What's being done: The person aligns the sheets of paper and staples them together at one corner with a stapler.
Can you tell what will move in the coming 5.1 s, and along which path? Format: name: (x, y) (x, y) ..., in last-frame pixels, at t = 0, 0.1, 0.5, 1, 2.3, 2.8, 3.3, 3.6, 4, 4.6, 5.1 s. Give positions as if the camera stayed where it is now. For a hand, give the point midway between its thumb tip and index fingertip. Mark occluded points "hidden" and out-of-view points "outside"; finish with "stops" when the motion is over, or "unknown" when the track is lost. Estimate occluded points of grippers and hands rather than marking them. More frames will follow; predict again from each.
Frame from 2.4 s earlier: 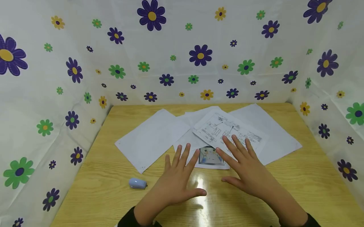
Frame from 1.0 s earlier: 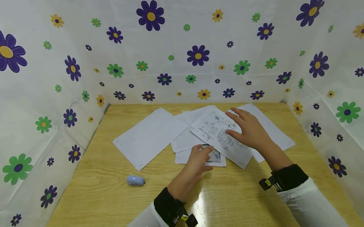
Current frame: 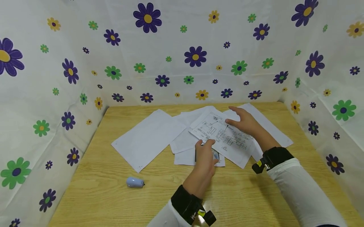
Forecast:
paper sheet with technical drawing: (223, 134) (223, 134) (223, 134) (224, 134) (224, 133) (226, 132) (224, 129) (221, 126) (214, 118) (204, 120) (196, 128)
left hand: (200, 138) (200, 138) (197, 136) (196, 135) (205, 134) (204, 132) (204, 133) (201, 128) (186, 117) (174, 116) (166, 122)
right hand: (219, 114) (218, 115) (220, 112) (223, 116) (225, 118) (227, 115) (228, 112) (229, 110) (226, 106) (219, 113) (212, 122)

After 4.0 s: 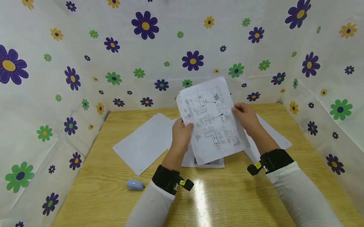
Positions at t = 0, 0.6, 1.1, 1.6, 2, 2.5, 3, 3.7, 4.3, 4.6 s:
paper sheet with technical drawing: (212, 120) (201, 122) (193, 130) (192, 137) (193, 144) (194, 148) (196, 151) (199, 154) stops
left hand: (185, 120) (172, 118) (165, 125) (163, 133) (164, 139) (167, 145) (169, 149) (171, 150) (170, 151) (169, 152)
right hand: (223, 108) (217, 115) (210, 124) (208, 130) (208, 136) (209, 142) (210, 144) (211, 147) stops

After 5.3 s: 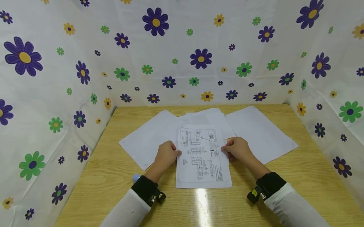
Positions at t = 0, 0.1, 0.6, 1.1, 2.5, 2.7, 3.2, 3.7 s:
left hand: (173, 149) (173, 149) (187, 147) (204, 150) (229, 142) (232, 142) (233, 140) (233, 137)
right hand: (216, 146) (215, 146) (215, 144) (218, 141) (248, 125) (252, 126) (259, 128) (264, 129)

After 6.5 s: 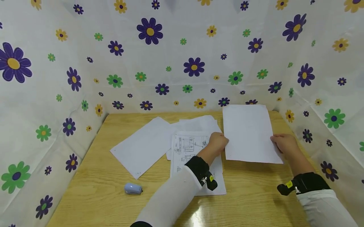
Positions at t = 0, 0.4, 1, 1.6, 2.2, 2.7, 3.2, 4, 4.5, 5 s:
blank white paper sheet: (250, 132) (233, 127) (213, 126) (201, 126) (197, 133) (195, 144) (194, 153) (195, 161) stops
left hand: (218, 136) (204, 133) (182, 134) (171, 137) (166, 145) (164, 156) (163, 164) (165, 171) (166, 175) (164, 174)

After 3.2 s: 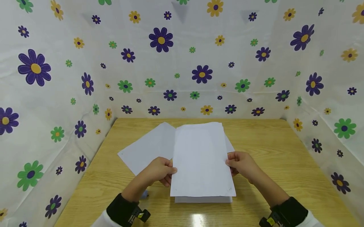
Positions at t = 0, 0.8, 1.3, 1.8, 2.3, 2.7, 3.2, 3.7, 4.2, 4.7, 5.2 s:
blank white paper sheet: (201, 158) (202, 167) stops
left hand: (170, 168) (172, 176) (172, 179) (170, 179) (172, 175) (174, 175) (173, 175) (170, 164) (159, 154) (145, 144) (136, 139)
right hand: (217, 158) (217, 165) (216, 167) (217, 167) (218, 163) (218, 164) (218, 163) (207, 159) (187, 159) (169, 159) (164, 159)

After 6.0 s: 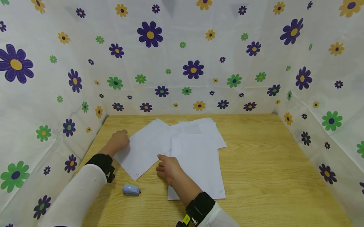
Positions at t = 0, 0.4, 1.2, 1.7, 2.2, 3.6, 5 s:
blank white paper sheet: (147, 147) (148, 149) (146, 150) (146, 151) (146, 150) (151, 137) (174, 139)
left hand: (124, 135) (124, 136) (124, 142) (122, 145) (120, 147) (124, 140) (148, 144)
right hand: (157, 155) (157, 154) (156, 156) (156, 154) (159, 155) (168, 142) (199, 144)

